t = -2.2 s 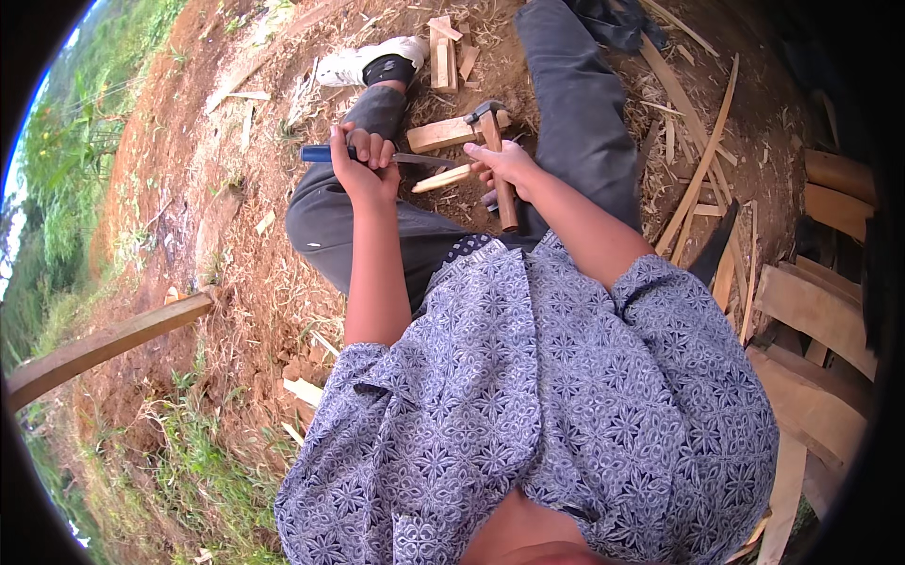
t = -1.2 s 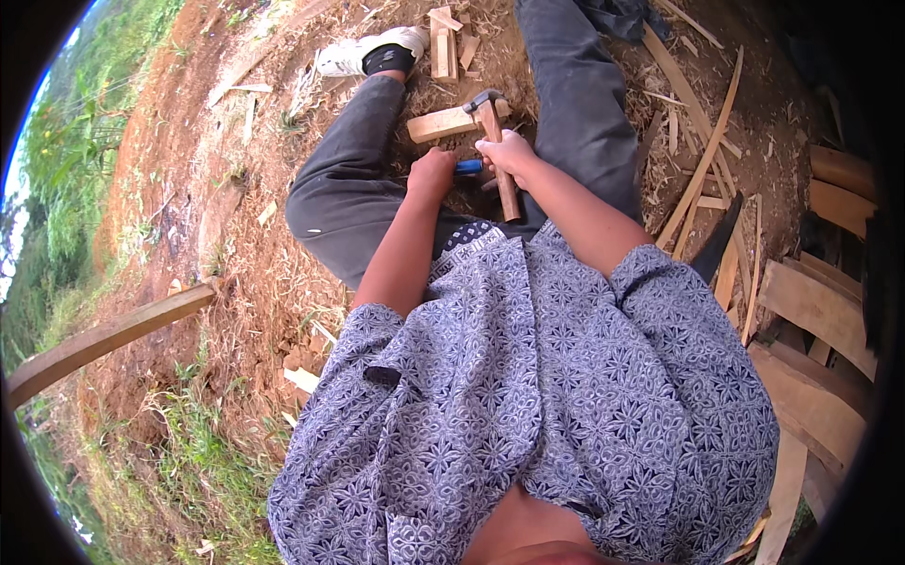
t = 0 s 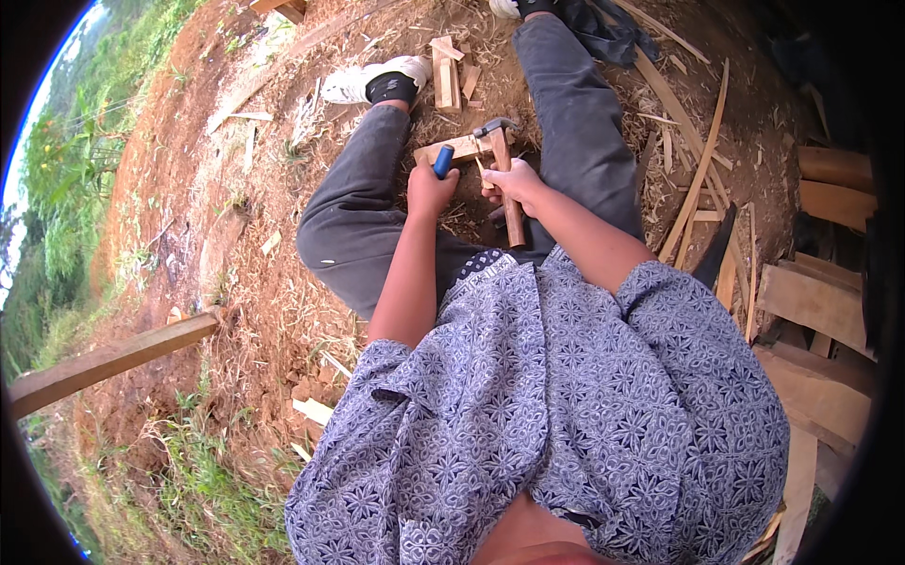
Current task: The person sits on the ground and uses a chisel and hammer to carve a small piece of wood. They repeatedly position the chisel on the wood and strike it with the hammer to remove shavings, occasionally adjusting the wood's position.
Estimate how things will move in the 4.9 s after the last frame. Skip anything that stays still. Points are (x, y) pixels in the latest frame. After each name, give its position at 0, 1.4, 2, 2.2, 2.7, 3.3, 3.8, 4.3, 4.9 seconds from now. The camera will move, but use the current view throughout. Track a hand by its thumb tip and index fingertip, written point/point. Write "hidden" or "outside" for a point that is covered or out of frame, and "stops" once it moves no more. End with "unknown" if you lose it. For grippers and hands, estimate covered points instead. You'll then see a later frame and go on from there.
claw hammer with wooden handle: (505, 175) (526, 156) (538, 148) (529, 145) (533, 144) (561, 145) (557, 98) (547, 157) (572, 118)
blue-handled chisel: (441, 167) (480, 164) (451, 147) (465, 131) (501, 128) (475, 129) stops
thin pointed wood sliver: (482, 174) hidden (509, 164) (502, 159) (483, 146) (474, 139) (473, 153) (466, 159) (459, 164)
left hand: (452, 170)/(430, 159) (495, 170)/(488, 156) (461, 156)/(438, 134) (504, 163)/(492, 134) (507, 165)/(499, 151) (503, 148)/(496, 140) (509, 165)/(505, 162) (512, 166)/(511, 161) (505, 167)/(504, 161)
right hand: (482, 172)/(491, 171) (509, 161)/(514, 155) (524, 156)/(527, 148) (517, 152)/(520, 144) (523, 155)/(523, 145) (547, 149)/(550, 152) (549, 102)/(544, 92) (550, 175)/(551, 166) (557, 146)/(559, 124)

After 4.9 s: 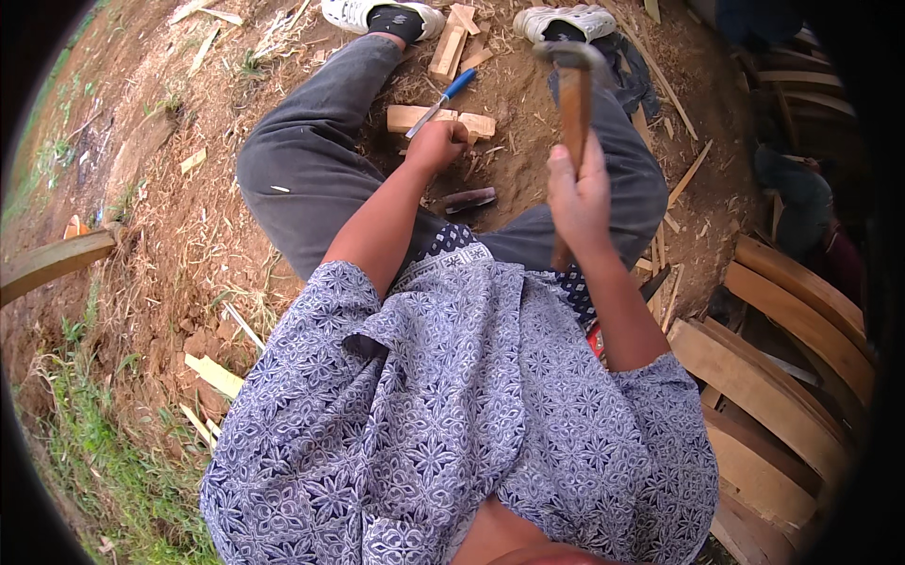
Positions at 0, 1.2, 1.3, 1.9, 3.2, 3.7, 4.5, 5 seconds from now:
claw hammer with wooden handle: (573, 134) (534, 187) (535, 187) (539, 191) (543, 172) (553, 173) (552, 91) (537, 86)
blue-handled chisel: (443, 100) (443, 100) (443, 100) (443, 100) (473, 192) (494, 187) (500, 121) (495, 122)
notched wooden support block: (441, 121) (441, 121) (441, 121) (445, 127) (448, 160) stops
thin pointed wood sliver: (457, 133) (489, 202) stops
small wooden peg piece: (475, 59) (475, 59) (475, 59) (475, 59) (472, 76) (441, 141) (458, 146) (462, 152)
left hand: (464, 147)/(466, 141) (480, 150)/(478, 146) (487, 168)/(490, 163) (435, 134)/(430, 118) (448, 88)/(450, 79) (416, 146)/(423, 136) (441, 148)/(446, 142) (443, 153)/(449, 147)
right hand: (548, 154)/(555, 133) (524, 180)/(522, 166) (527, 179)/(524, 168) (523, 182)/(521, 188) (512, 169)/(527, 163) (527, 166)/(532, 155) (515, 107)/(532, 88) (501, 104)/(518, 86)

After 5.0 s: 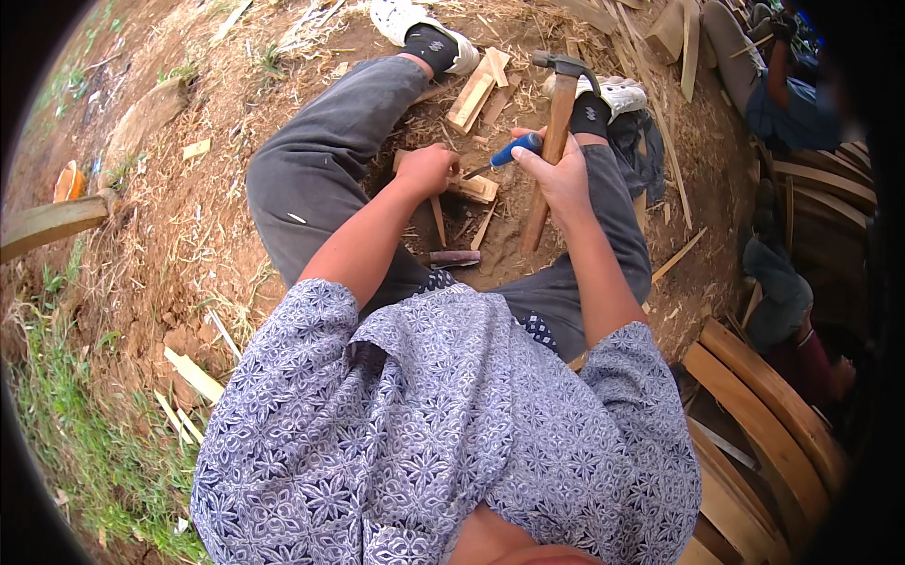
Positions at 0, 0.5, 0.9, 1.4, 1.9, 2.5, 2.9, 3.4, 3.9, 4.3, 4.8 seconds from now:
claw hammer with wooden handle: (553, 141) (548, 145) (535, 148) (689, 197) (651, 215) (630, 189) (615, 211) (605, 194) (517, 244) (497, 244) (525, 236)
blue-handled chisel: (501, 158) (499, 163) (493, 147) (481, 152) (486, 160) (482, 164) (485, 164) (473, 162) (443, 154) (404, 149) (424, 151)
left hand: (445, 177)/(452, 172) (450, 183)/(460, 170) (494, 174)/(504, 149) (491, 177)/(492, 159) (488, 185)/(493, 170) (485, 185)/(492, 169) (486, 189)/(494, 173) (477, 183)/(486, 166) (460, 168)/(463, 159) (413, 134)/(413, 129) (466, 139)/(469, 140)
right hand: (518, 151)/(535, 136) (513, 155)/(529, 141) (505, 154)/(519, 141) (655, 217)/(649, 193) (608, 232)/(602, 206) (599, 215)/(592, 198) (576, 226)/(576, 208) (582, 208)/(576, 203) (507, 239)/(507, 247) (488, 240)/(488, 244) (519, 225)/(512, 232)

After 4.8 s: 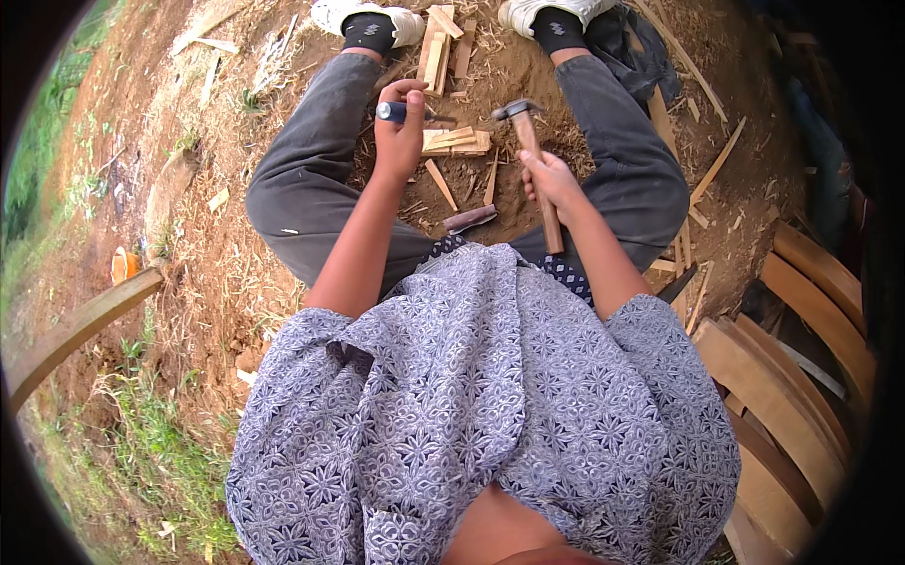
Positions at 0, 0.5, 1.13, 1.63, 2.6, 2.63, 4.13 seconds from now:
claw hammer with wooden handle: (534, 164) (527, 148) (510, 141) stops
blue-handled chisel: (407, 113) (489, 177) (484, 156) (492, 150) (475, 173) (476, 172) (501, 174)
small wooden peg piece: (451, 137) (451, 137) (440, 149) (382, 133) (417, 139) (418, 138) (449, 142)
left hand: (418, 90)/(426, 89) (490, 186)/(498, 148) (438, 155)/(427, 150) (397, 141)/(391, 141) (416, 143)/(406, 141) (420, 144)/(409, 142) (453, 154)/(438, 154)
right hand: (523, 154)/(521, 163) (509, 138)/(485, 151) (465, 148)/(462, 157) (470, 143)/(471, 152) (467, 178)/(468, 148) (469, 180)/(469, 148) (482, 160)/(472, 146)

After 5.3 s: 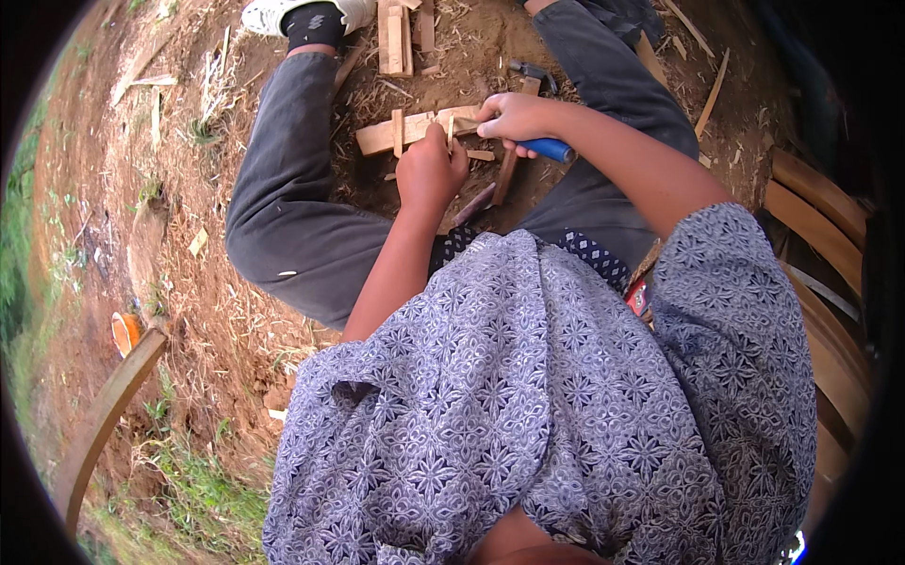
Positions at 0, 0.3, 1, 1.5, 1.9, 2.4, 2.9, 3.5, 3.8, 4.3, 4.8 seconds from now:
claw hammer with wooden handle: (519, 120) (519, 120) (519, 120) (519, 120) (519, 120) (519, 120) (519, 120) (519, 120) (511, 124) (513, 137) (614, 358)
blue-handled chisel: (515, 138) (518, 144) (507, 149) (486, 152) (484, 157) (534, 120) (518, 115) (488, 86) (499, 97) (510, 129) (560, 200)
notched wooden support block: (417, 130) (417, 130) (418, 124) (407, 128) (407, 128) (407, 128) (407, 128) (407, 128) (413, 130) (399, 106) (388, 93)
small wooden peg piece: (451, 130) (451, 134) (449, 128) (423, 127) (425, 120) (397, 141) (313, 164) hidden hidden hidden hidden
left hand: (457, 141)/(441, 148) (458, 142)/(442, 148) (455, 138)/(441, 143) (432, 131)/(417, 140) (419, 129)/(422, 145) (390, 159)/(411, 161) (319, 197)/(324, 173) (245, 326)/(233, 325) (401, 173)/(390, 140) (393, 109)/(402, 86) (462, 186)/(450, 136)
right hand: (482, 132)/(482, 120) (481, 143)/(478, 129) (479, 139)/(466, 123) (460, 137)/(457, 122) (457, 145)/(452, 127) (517, 107)/(520, 87) (497, 124)/(509, 106) (465, 105)/(489, 96) (479, 110)/(501, 99) (494, 97)/(500, 99) (517, 202)/(546, 180)

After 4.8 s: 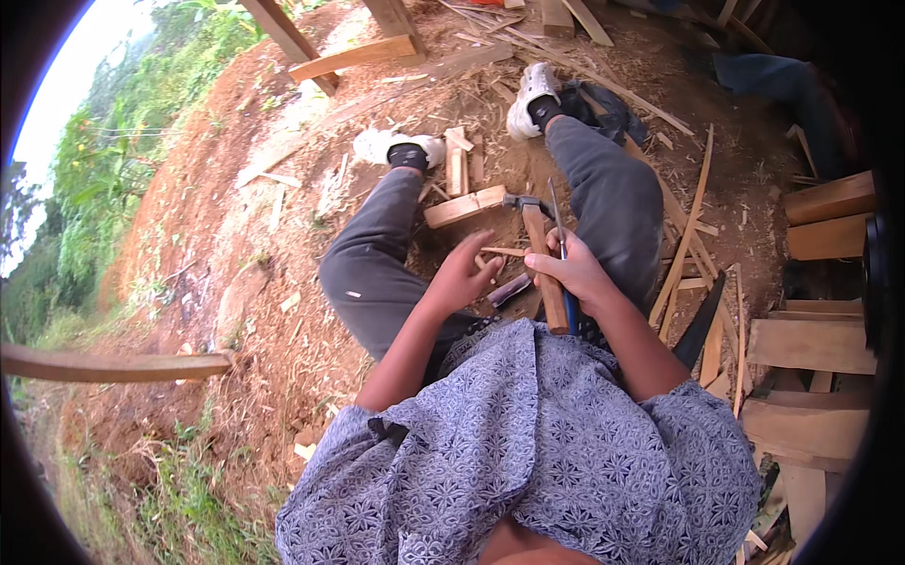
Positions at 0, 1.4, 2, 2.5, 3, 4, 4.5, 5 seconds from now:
claw hammer with wooden handle: (542, 257) (344, 421) (403, 113) (412, 119) (478, 109) (476, 106) (476, 108) (455, 103)
blue-handled chisel: (564, 258) (602, 204) (494, 149) (456, 194) (496, 158) (488, 163) (488, 160) (456, 147)
short flat wood strip: (457, 171) (457, 171) (457, 171) (457, 171) (457, 171) (450, 150) (449, 186) hidden
left hand: (498, 263)/(490, 229) (345, 331)/(331, 298) (417, 133)/(429, 133) (438, 141)/(439, 143) (467, 227)/(448, 201) (443, 179)/(439, 178) (436, 205)/(436, 192) (459, 153)/(455, 136)
right hand: (529, 260)/(552, 245) (607, 190)/(568, 146) (489, 116)/(477, 123) (427, 157)/(434, 169) (490, 120)/(498, 121) (481, 122)/(485, 129) (482, 119)/(486, 126) (466, 115)/(468, 123)

